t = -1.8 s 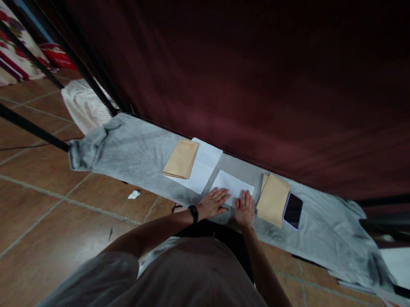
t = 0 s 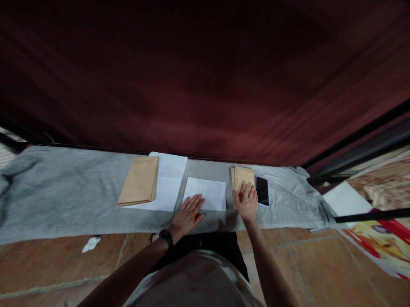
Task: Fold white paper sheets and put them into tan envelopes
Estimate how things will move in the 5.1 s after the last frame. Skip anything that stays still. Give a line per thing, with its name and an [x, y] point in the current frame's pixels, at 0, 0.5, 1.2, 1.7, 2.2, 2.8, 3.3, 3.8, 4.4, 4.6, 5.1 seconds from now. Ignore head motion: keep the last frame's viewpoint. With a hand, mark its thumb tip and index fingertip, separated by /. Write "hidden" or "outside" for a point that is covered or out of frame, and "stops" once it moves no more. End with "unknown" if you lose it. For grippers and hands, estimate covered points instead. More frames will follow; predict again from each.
left hand: [203, 215]/[205, 201] [203, 215]/[205, 201] [206, 199]/[205, 188] [202, 201]/[200, 189] unknown
right hand: [236, 194]/[248, 185] [210, 203]/[211, 191] [211, 205]/[213, 193] [207, 197]/[210, 186] [210, 194]/[212, 185] [212, 194]/[213, 184] [210, 193]/[213, 184] [214, 193]/[216, 183] [202, 206]/[203, 195] [206, 207]/[212, 196] [214, 211]/[221, 200]

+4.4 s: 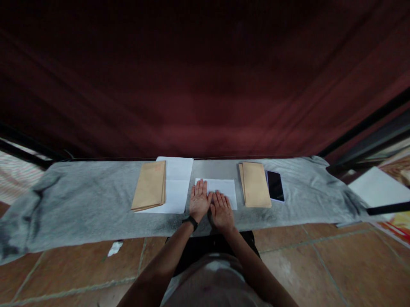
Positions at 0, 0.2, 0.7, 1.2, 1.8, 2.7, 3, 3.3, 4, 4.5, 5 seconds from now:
left hand: [210, 194]/[206, 183] [210, 193]/[206, 182] [209, 195]/[208, 185] [218, 221]/[217, 206] [217, 221]/[217, 206] [214, 221]/[208, 205] [212, 221]/[205, 205] [212, 221]/[209, 206] [219, 215]/[217, 200] [212, 210]/[207, 196] [208, 211]/[202, 198]
right hand: [212, 206]/[212, 195] [216, 207]/[221, 195] [224, 210]/[230, 199] [224, 211]/[229, 199] [216, 219]/[219, 204] [228, 217]/[232, 204] [229, 215]/[232, 203] [215, 222]/[214, 209] [224, 219]/[227, 205] [225, 219]/[228, 205] [222, 211]/[223, 199]

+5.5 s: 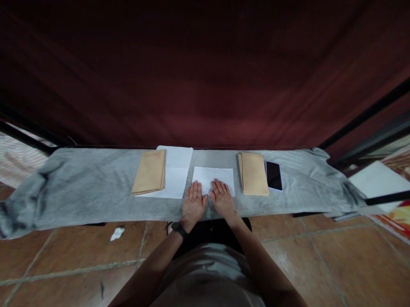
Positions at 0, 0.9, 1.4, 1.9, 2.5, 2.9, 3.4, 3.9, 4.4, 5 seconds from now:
left hand: [205, 196]/[200, 184] [218, 192]/[213, 180] [212, 189]/[206, 178] [207, 189]/[203, 177] [207, 188]/[203, 177] [220, 185]/[216, 174] [209, 182]/[205, 172] [208, 182]/[205, 172] [205, 176]/[200, 168] unknown
right hand: [211, 193]/[212, 183] [223, 192]/[226, 181] [223, 192]/[226, 181] [211, 188]/[212, 178] [221, 188]/[224, 177] [222, 188]/[224, 178] [219, 184]/[221, 175] [217, 179]/[218, 171] [222, 179]/[226, 170] [222, 180]/[225, 171]

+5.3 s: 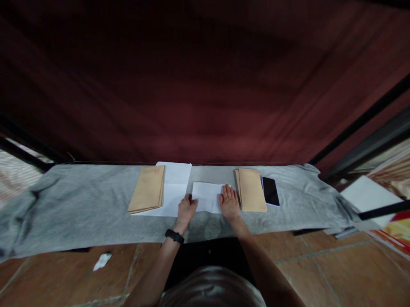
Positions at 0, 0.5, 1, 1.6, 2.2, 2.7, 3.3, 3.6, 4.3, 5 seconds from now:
folded white paper sheet: [211, 198] [211, 192] [220, 192] [212, 200] stops
left hand: [196, 200]/[194, 200] [201, 195]/[199, 200] [203, 205]/[195, 195] [193, 209]/[195, 197] [222, 223]/[217, 207] [212, 226]/[204, 207] [211, 222]/[204, 206] [214, 218]/[214, 204] [203, 216]/[200, 202] [213, 213]/[215, 200]
right hand: [221, 196]/[224, 187] [207, 213]/[210, 194] [229, 197]/[221, 193] [222, 214]/[217, 208] [219, 223]/[213, 210] [224, 225]/[226, 210] [221, 219]/[221, 206] [217, 214]/[215, 203] [224, 216]/[228, 203] [212, 206]/[211, 198]

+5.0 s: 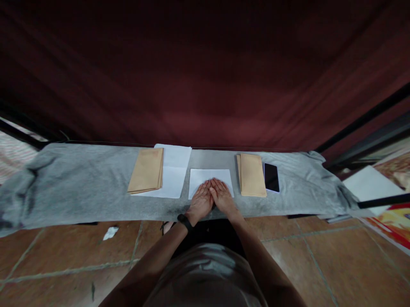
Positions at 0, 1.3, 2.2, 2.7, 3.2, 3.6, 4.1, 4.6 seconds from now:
left hand: [212, 196]/[214, 184] [213, 192]/[213, 180] [209, 187]/[210, 177] [202, 183]/[199, 173] [202, 183]/[200, 173] [203, 183]/[200, 173] [216, 181]/[214, 172] [208, 180]/[208, 171]
right hand: [211, 190]/[210, 182] [220, 189]/[224, 179] [212, 183]/[212, 175] [217, 182]/[220, 173] [207, 180]/[208, 173] [213, 180]/[214, 172] stops

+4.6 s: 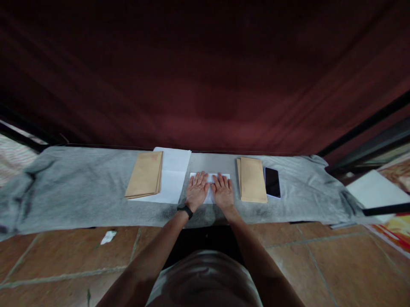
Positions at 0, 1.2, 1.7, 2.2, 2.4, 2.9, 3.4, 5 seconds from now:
left hand: [207, 184]/[207, 175] [198, 200]/[195, 187] [200, 201]/[197, 188] [212, 198]/[213, 187] [215, 190]/[213, 179] [215, 197]/[215, 185] [209, 221]/[212, 204] [209, 219]/[211, 205]
right hand: [213, 186]/[214, 177] [224, 210]/[229, 196] [207, 214]/[207, 201] [209, 217]/[208, 205] [209, 217]/[208, 204] [209, 218]/[208, 206] [214, 218]/[210, 206] [228, 196]/[228, 196]

